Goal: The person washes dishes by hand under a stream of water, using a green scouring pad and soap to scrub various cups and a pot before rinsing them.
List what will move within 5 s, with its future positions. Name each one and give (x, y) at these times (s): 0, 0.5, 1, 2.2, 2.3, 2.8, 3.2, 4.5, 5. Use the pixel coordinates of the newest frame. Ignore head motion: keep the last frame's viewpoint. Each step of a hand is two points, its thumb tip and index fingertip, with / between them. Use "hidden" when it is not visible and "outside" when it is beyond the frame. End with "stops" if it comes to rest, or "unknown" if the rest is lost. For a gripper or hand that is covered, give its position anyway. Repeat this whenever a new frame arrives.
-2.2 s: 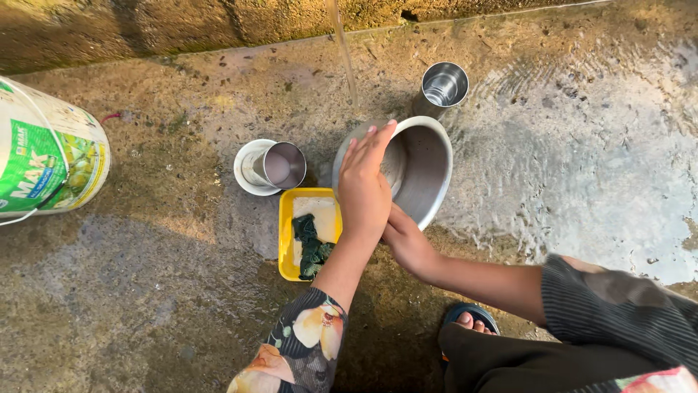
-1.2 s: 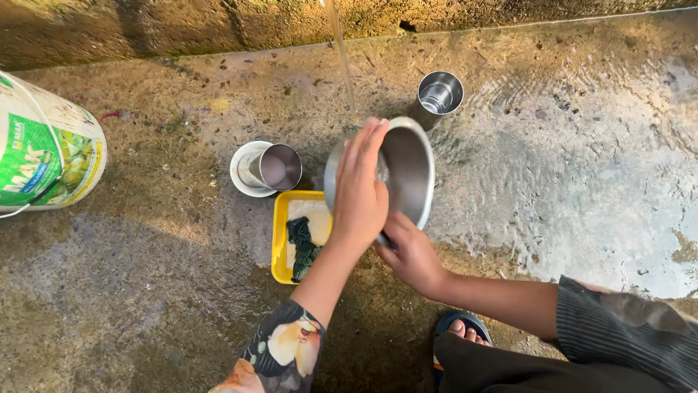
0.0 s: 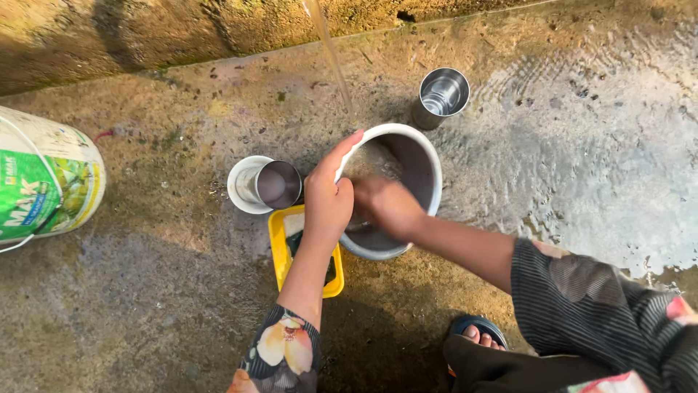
aluminium pot: (384, 190) (382, 194) (388, 191) (387, 178) (383, 185) (377, 164) (365, 162) stops
steel wool scrubber: hidden hidden hidden (383, 237) (377, 244) (382, 200) (315, 234) hidden (327, 208)
left hand: (342, 182)/(360, 132) (351, 181)/(368, 133) (372, 167)/(388, 132) (359, 180)/(368, 134) (356, 182)/(369, 138) (311, 153)/(314, 123) (235, 226)/(241, 221) (275, 237)/(272, 227) (314, 226)/(304, 211)
right hand: (370, 202)/(364, 196) (367, 178)/(357, 166) (362, 169)/(359, 168) (371, 239)/(367, 218) (367, 251)/(363, 229) (390, 223)/(372, 210) (320, 248)/(313, 228) (303, 243)/(295, 236) (334, 202)/(314, 187)

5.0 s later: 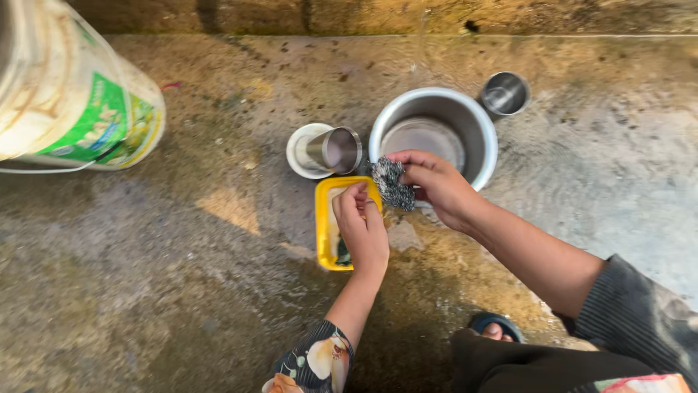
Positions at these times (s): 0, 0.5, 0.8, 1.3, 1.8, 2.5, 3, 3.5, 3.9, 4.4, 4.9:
aluminium pot: (433, 144) (444, 144) (441, 146) (445, 153) (441, 159) (445, 164) (446, 167) (457, 162) (440, 158) stops
steel wool scrubber: (393, 183) (436, 173) hidden hidden hidden (413, 227) hidden hidden hidden hidden hidden
left hand: (370, 202)/(362, 186) (405, 165)/(394, 129) (428, 157)/(448, 117) (423, 150)/(444, 114) (428, 153)/(451, 121) (431, 157)/(455, 120) (436, 148)/(462, 117) (444, 143)/(467, 110) (437, 143)/(465, 114) (438, 146)/(464, 113) (415, 139)/(442, 101)
right hand: (401, 178)/(383, 162) (449, 171)/(437, 156) (420, 216)/(407, 194) (399, 211)/(390, 194) (426, 202)/(425, 176) (404, 235)/(397, 214) (431, 237)/(415, 201) (467, 197)/(440, 171) (422, 212)/(402, 197) (419, 222)/(402, 201) (417, 199)/(409, 188)

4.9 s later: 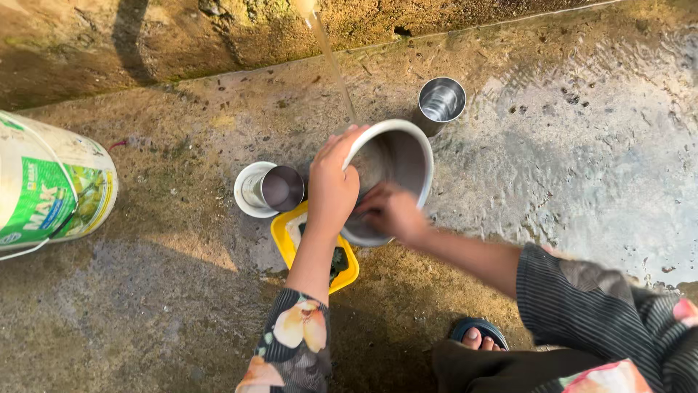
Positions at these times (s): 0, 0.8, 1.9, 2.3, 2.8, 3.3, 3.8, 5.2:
aluminium pot: (380, 181) (370, 181) (369, 180) (362, 176) (364, 168) (381, 172) (379, 184) (384, 186)
steel wool scrubber: hidden (360, 199) (431, 195) (404, 189) (421, 120) hidden hidden hidden
left hand: (344, 166)/(362, 125) (329, 176)/(334, 134) (345, 168)/(335, 141) (326, 163)/(297, 139) (375, 152)/(359, 158) (358, 177)/(370, 176) (358, 190)/(371, 193) (357, 217)/(368, 224)
right hand: (372, 215)/(363, 206) (362, 209)/(361, 198) (424, 198)/(428, 181) (414, 205)/(404, 183) (416, 130)/(413, 101) (376, 217)/(369, 177) (384, 231)/(369, 200) (392, 237)/(364, 205)

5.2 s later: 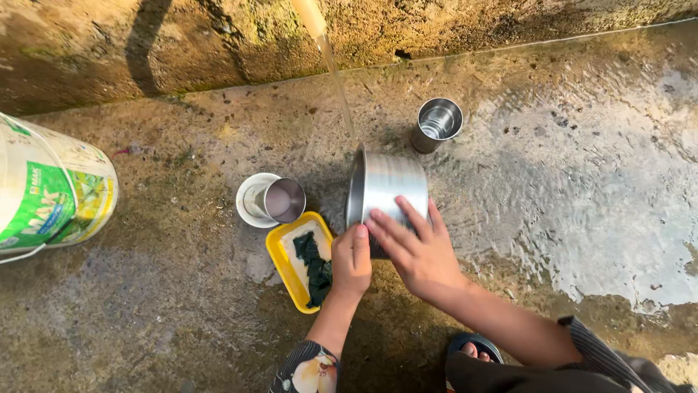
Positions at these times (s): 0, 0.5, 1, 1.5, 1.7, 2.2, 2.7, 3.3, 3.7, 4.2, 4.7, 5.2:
aluminium pot: (388, 199) (391, 226) (389, 204) (385, 212) (395, 211) (384, 211) (372, 203) (365, 194) (397, 191) (399, 179) (361, 170) (373, 202)
steel wool scrubber: hidden hidden (390, 154) (392, 182) (439, 156) (413, 167) (408, 211) hidden hidden hidden (438, 202) (394, 154)
left hand: (361, 228)/(370, 236) (363, 186)/(386, 195) (371, 229)/(367, 243) (363, 211)/(360, 226) (329, 206)/(352, 209) (320, 218)/(339, 208) (307, 213)/(327, 199) (322, 192)/(347, 199) (352, 194)/(367, 202) (330, 175)/(348, 181) (346, 185)/(350, 198) (315, 196)/(338, 188)
right hand: (396, 248)/(370, 216) (392, 260)/(377, 245) (391, 145)/(382, 137) (401, 189)/(393, 166) (452, 151)/(430, 144) (417, 170)/(411, 138) (416, 200)/(406, 167) (378, 228)/(371, 192) (364, 237)/(360, 191) (426, 188)/(403, 191) (464, 180)/(424, 191) (409, 162)/(394, 135)

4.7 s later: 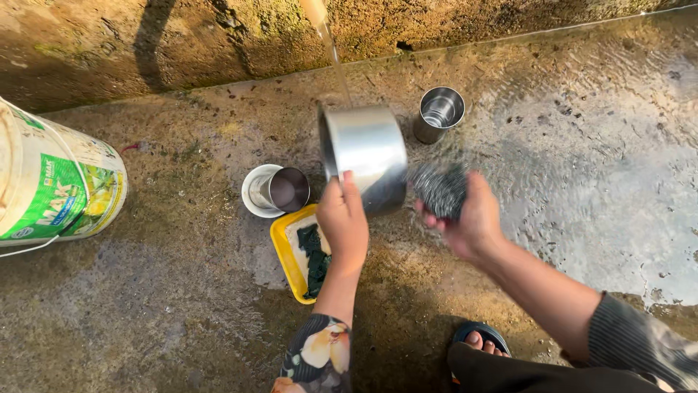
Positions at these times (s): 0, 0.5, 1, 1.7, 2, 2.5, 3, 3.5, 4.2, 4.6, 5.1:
aluminium pot: (364, 159) (377, 192) (381, 177) (385, 158) (396, 156) (390, 153) (379, 168) (393, 175) (388, 212) (379, 165) (379, 166)
steel wool scrubber: (441, 191) (396, 142) (416, 176) hidden hidden hidden hidden hidden hidden hidden hidden
green scouring pad: (314, 259) (314, 259) (314, 259) (300, 287) (298, 277) (296, 267) (362, 169) (385, 132) (367, 181) (382, 155) (375, 171)
left hand: (349, 174)/(354, 188) (319, 186)/(342, 179) (345, 177)/(366, 176) (366, 169)/(363, 180) (377, 164)/(369, 177) (375, 163)/(367, 172) (365, 159)/(371, 167) (371, 186)/(379, 199) (345, 173)/(373, 176) (369, 172)/(380, 180) (350, 169)/(367, 183)
right hand: (467, 169)/(427, 180) (412, 150)/(396, 123) (418, 180)/(416, 157) (335, 300)/(318, 277) (324, 268)/(314, 255) (324, 267)/(307, 248) (419, 178)/(404, 152) (380, 128)/(376, 120) (377, 210)/(370, 179) (380, 172)/(381, 135) (373, 220)/(363, 184)

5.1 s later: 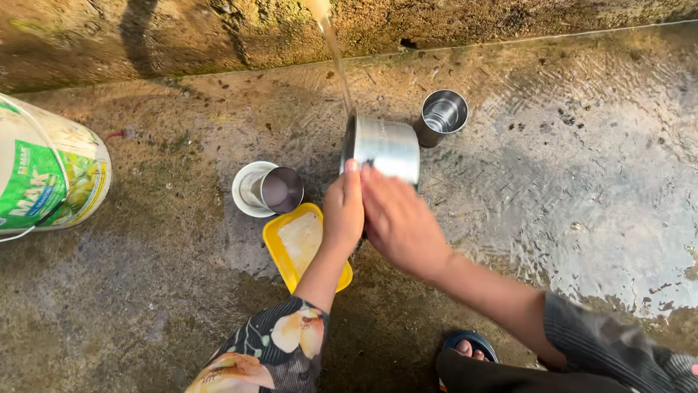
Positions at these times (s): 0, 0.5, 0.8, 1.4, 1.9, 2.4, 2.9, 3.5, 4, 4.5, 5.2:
aluminium pot: (382, 166) (383, 198) (385, 167) (389, 183) (388, 193) (402, 206) (398, 183) (396, 205) (392, 237) (384, 185) (383, 181)
green scouring pad: (380, 170) (374, 180) (365, 168) (381, 164) (399, 171) (466, 143) hidden hidden (376, 203) (391, 171) hidden
left hand: (351, 168)/(368, 182) (344, 189)/(378, 189) (347, 151)/(373, 170) (367, 194)/(377, 214) (361, 218)/(379, 215) (385, 189)/(398, 192) (372, 192)/(388, 197) (362, 206)/(385, 207) (345, 190)/(372, 185) (370, 189)/(378, 188) (370, 186)/(373, 199)
right hand: (373, 222)/(364, 185) (372, 166)/(366, 138) (367, 227)/(362, 194) (377, 142)/(376, 120) (405, 157)/(402, 135) (483, 116)/(469, 124) (390, 227)/(385, 196) (386, 260)/(380, 224) (369, 208)/(360, 180) (389, 177)/(394, 136) (386, 194)/(390, 154)

